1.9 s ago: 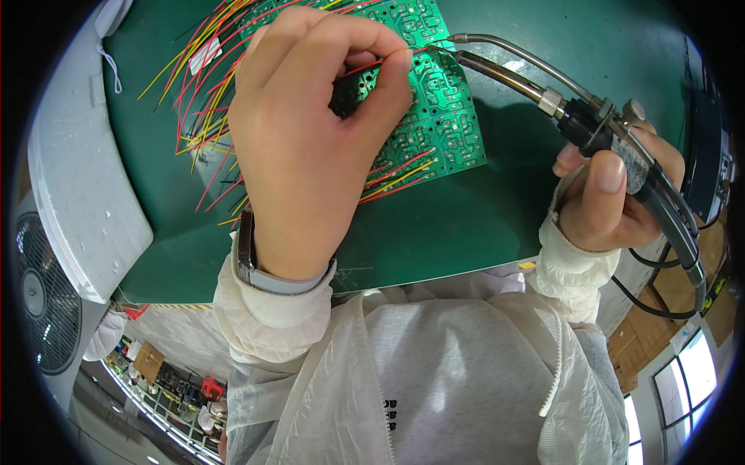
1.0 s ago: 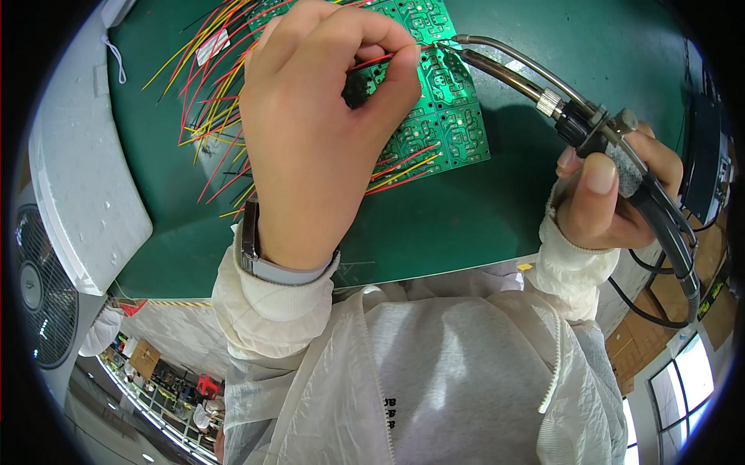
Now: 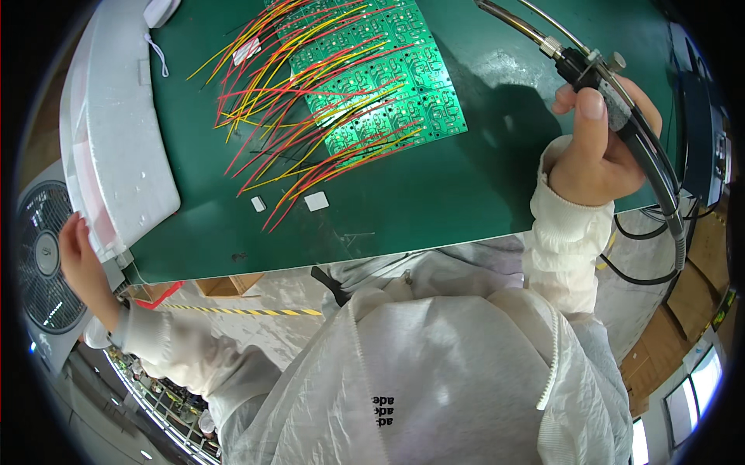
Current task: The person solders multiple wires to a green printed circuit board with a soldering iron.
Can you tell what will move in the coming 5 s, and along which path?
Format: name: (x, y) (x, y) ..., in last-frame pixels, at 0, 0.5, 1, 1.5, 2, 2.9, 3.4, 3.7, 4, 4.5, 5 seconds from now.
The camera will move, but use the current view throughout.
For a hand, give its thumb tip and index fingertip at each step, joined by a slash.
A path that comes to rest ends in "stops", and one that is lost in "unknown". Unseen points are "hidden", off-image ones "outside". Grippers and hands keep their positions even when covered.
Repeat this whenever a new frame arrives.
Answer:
soldering iron with solder feed tube: (584, 73) (571, 61) (567, 58) (563, 57) (562, 56) (586, 95) (586, 112) (587, 126) (584, 128) (578, 125) (570, 125)
green circuit board with wires: (372, 72) (372, 72) (372, 72) (372, 72) (372, 72) (391, 64) (389, 44) stops
red wire: hidden hidden hidden hidden (83, 134) (408, 146) (408, 78) (411, 82) (404, 85) stops
left hand: (72, 227)/(66, 222) (111, 188)/(112, 180) (98, 180)/(100, 176) (76, 161)/(83, 152) (73, 136)/(78, 126) (448, 154)/(456, 137) (437, 72)/(443, 63) (455, 78)/(458, 67) (438, 78)/(436, 67) (440, 77)/(435, 66) (443, 73)/(441, 62)
right hand: (587, 85)/(612, 70) (576, 77)/(597, 65) (572, 75)/(596, 64) (569, 72)/(591, 60) (568, 71)/(590, 59) (583, 113)/(613, 97) (588, 127)/(616, 112) (592, 143)/(622, 125) (592, 142)/(621, 118) (590, 134)/(614, 107) (579, 135)/(607, 112)

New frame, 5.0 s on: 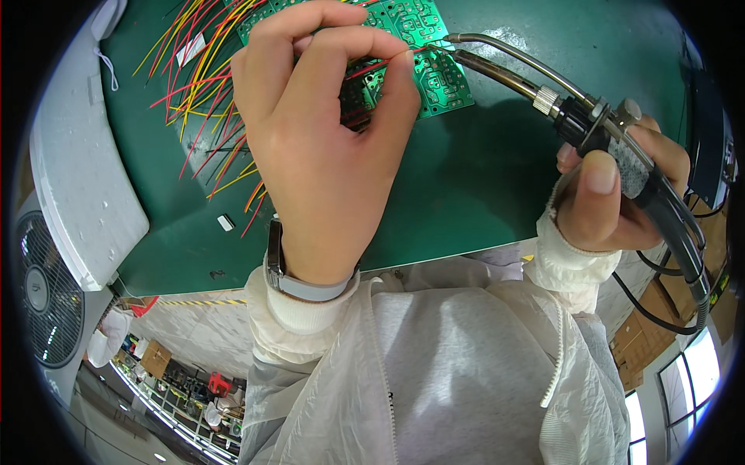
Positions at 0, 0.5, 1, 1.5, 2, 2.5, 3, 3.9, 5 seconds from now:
soldering iron with solder feed tube: (584, 127) (578, 120) (625, 102) (621, 87) (633, 99) (629, 96) (622, 78) (616, 68) (605, 67)
red wire: (363, 71) (364, 73) (363, 71) (347, 53) stops
red wire: hidden hidden hidden hidden hidden hidden hidden (45, 285) (427, 188)
left hand: (419, 55)/(415, 40) (430, 62)/(429, 45) (406, 59)/(404, 43) (361, 54)/(342, 21) (84, 231)/(80, 217) (83, 215)/(83, 200) (76, 213)/(77, 203) (39, 284)/(35, 265) (448, 183)/(444, 161)
right hand: (598, 145)/(630, 114) (596, 138)/(622, 103) (642, 145)/(644, 100) (628, 104)/(650, 94) (639, 121)/(661, 112) (635, 120)/(658, 108) (626, 110)/(651, 85) (605, 92)/(644, 77) (588, 91)/(625, 73)

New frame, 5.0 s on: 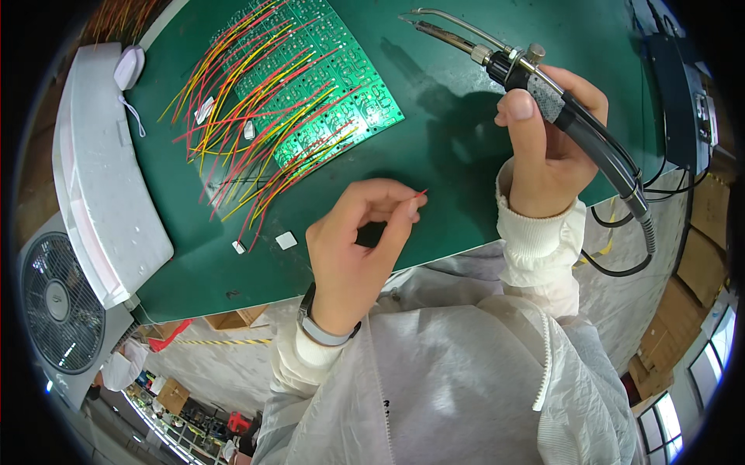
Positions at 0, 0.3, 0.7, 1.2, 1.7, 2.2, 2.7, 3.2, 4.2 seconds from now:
soldering iron with solder feed tube: (513, 71) (514, 70) (514, 80) (516, 109) (508, 134) (504, 138) (495, 152) (494, 153) (545, 87)
red wire: (387, 212) (375, 160) (342, 126) (335, 125) stops
left hand: (404, 205)/(398, 188) (392, 158)/(391, 151) (355, 118)/(358, 109) (359, 116)/(355, 112) (365, 116)/(360, 111) (368, 113)/(364, 109) (370, 113)/(366, 108) (371, 113)/(366, 108) (375, 120)/(366, 90)
right hand: (500, 98)/(538, 68) (509, 92)/(543, 69) (524, 99)/(548, 78) (526, 118)/(552, 88) (522, 140)/(546, 101) (514, 150)/(546, 112) (499, 176)/(544, 130) (495, 182)/(541, 132) (561, 111)/(569, 85)

